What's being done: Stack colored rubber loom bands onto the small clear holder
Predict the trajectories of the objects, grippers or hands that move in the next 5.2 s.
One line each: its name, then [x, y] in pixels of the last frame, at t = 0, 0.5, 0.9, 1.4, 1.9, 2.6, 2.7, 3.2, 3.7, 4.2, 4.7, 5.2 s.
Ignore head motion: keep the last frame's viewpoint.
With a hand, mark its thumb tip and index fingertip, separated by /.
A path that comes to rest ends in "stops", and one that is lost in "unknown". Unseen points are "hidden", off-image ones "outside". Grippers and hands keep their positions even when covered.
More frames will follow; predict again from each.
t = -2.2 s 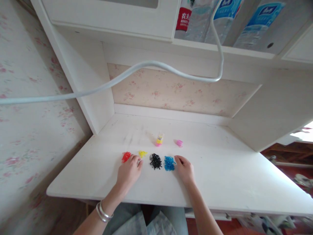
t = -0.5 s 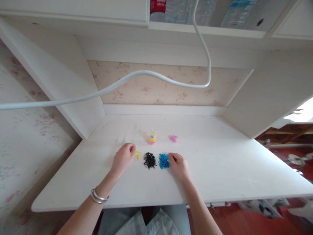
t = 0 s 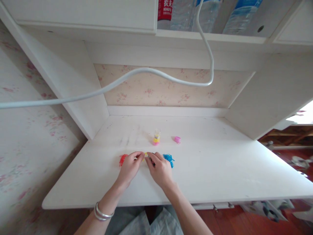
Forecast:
yellow rubber band: [146, 155] [140, 155] [140, 168] [139, 169] [141, 168] [158, 131] [158, 130] hidden hidden hidden hidden hidden
yellow rubber band: [147, 155] [146, 155] [161, 130] [157, 130] hidden hidden hidden hidden hidden hidden hidden hidden
yellow rubber band: hidden hidden hidden hidden hidden hidden hidden hidden hidden [142, 156] [149, 144] [157, 132]
left hand: [145, 153]/[146, 153] [137, 155]/[139, 156] [137, 169]/[139, 170] [136, 170]/[140, 171] [139, 170]/[141, 171] [156, 131]/[158, 130] [156, 130]/[158, 129] [144, 142]/[145, 142] [137, 170]/[140, 168] [138, 173]/[142, 173] stops
right hand: [148, 159]/[145, 155] [150, 156]/[146, 155] [164, 130]/[162, 130] [160, 130]/[157, 129] [173, 141]/[171, 140] [177, 150]/[174, 150] [177, 149]/[174, 150] [177, 150]/[173, 150] [153, 162]/[151, 160] [144, 160]/[144, 162] [153, 143]/[151, 144] [161, 130]/[158, 131]

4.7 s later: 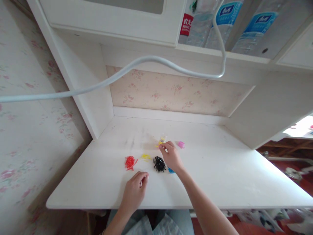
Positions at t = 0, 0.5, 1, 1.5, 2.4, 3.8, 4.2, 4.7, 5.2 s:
yellow rubber band: [158, 146] [166, 135] hidden hidden hidden hidden hidden hidden hidden
yellow rubber band: hidden hidden hidden [145, 159] [161, 139] hidden hidden hidden hidden
yellow rubber band: hidden hidden hidden hidden hidden hidden hidden [143, 155] [165, 133]
left hand: [147, 176]/[151, 175] [148, 176]/[151, 175] [148, 176]/[151, 175] [143, 163]/[145, 162] [159, 140]/[158, 140] [146, 172]/[148, 174] stops
right hand: [162, 146]/[159, 147] [169, 133]/[166, 135] [178, 148]/[175, 150] [182, 158]/[179, 160] [183, 159]/[179, 160] [170, 158]/[167, 159] [143, 159]/[142, 159] [145, 152]/[142, 155] [168, 132]/[167, 131]

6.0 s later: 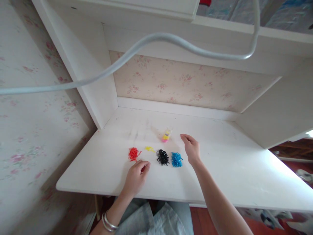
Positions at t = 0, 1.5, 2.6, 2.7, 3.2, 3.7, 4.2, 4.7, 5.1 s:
yellow rubber band: hidden [153, 148] [171, 126] [172, 127] hidden hidden hidden hidden hidden
yellow rubber band: hidden hidden hidden hidden hidden hidden [152, 147] [159, 140] [171, 127]
left hand: [149, 164]/[151, 167] [151, 147]/[150, 149] [168, 126]/[168, 129] [169, 126]/[168, 129] [155, 161]/[156, 162] [153, 164]/[154, 166] stops
right hand: [182, 135]/[180, 135] [188, 153]/[184, 153] [186, 153]/[182, 154] [186, 153]/[182, 154] [184, 154]/[181, 154] [164, 151]/[162, 152] [155, 145]/[155, 148] [163, 141]/[160, 142] [175, 127]/[174, 128]

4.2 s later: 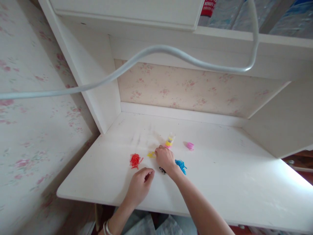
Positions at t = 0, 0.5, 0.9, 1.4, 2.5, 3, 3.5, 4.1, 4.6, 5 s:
yellow rubber band: [155, 154] [162, 147] [174, 133] [172, 135] hidden hidden hidden hidden hidden hidden
yellow rubber band: hidden hidden hidden hidden [151, 155] [152, 155] [156, 148] [176, 132] [175, 136] hidden
left hand: [153, 172]/[156, 175] [153, 172]/[156, 176] [153, 172]/[155, 176] [152, 172]/[155, 176] [151, 158]/[149, 157] [151, 155]/[149, 157] [155, 149]/[155, 149] [174, 131]/[175, 132] [173, 132]/[174, 133] [159, 151]/[159, 151]
right hand: [158, 152]/[157, 155] [165, 149]/[163, 150] [178, 134]/[177, 135] [176, 134]/[174, 134] [190, 159]/[187, 159] stops

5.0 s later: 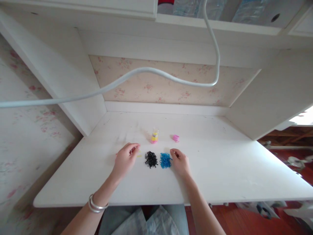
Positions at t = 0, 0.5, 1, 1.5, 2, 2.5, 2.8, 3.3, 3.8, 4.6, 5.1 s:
yellow rubber band: hidden hidden [137, 152] [157, 130] [154, 128] hidden hidden hidden hidden hidden hidden
yellow rubber band: hidden hidden hidden hidden hidden hidden [134, 151] [136, 150] [137, 150] [137, 140] [156, 125]
left hand: [139, 147]/[140, 146] [130, 167]/[132, 167] [128, 170]/[131, 170] [129, 171]/[132, 170] [129, 170]/[133, 169] [126, 153]/[128, 155] [131, 154]/[131, 155] [134, 152]/[133, 154] [135, 152]/[135, 154] [135, 139]/[135, 142] [155, 123]/[155, 125]
right hand: [172, 151]/[169, 152] [147, 158]/[147, 161] [139, 155]/[139, 158] [160, 129]/[158, 131] [157, 127]/[155, 128] [162, 125]/[159, 126] [171, 144]/[169, 145] [173, 155]/[170, 156] [175, 155]/[171, 156] stops

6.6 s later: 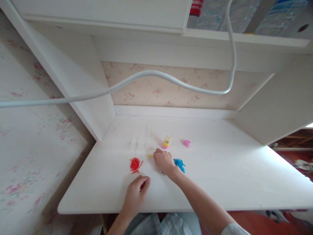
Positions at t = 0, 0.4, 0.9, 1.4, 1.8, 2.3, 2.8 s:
yellow rubber band: [153, 155] [160, 147] [170, 136] hidden hidden hidden hidden
yellow rubber band: hidden [149, 157] [149, 157] [149, 157] [152, 157] [156, 147] [171, 135]
left hand: [149, 180]/[151, 185] [150, 180]/[151, 186] [150, 181]/[152, 184] [150, 176]/[151, 178] [151, 161]/[149, 163] [156, 148]/[156, 149] [172, 135]/[171, 136]
right hand: [156, 156]/[156, 158] [163, 148]/[162, 151] [175, 135]/[172, 137] [188, 144]/[184, 145] [192, 165]/[187, 166] [193, 165]/[188, 165] [195, 165]/[189, 165]

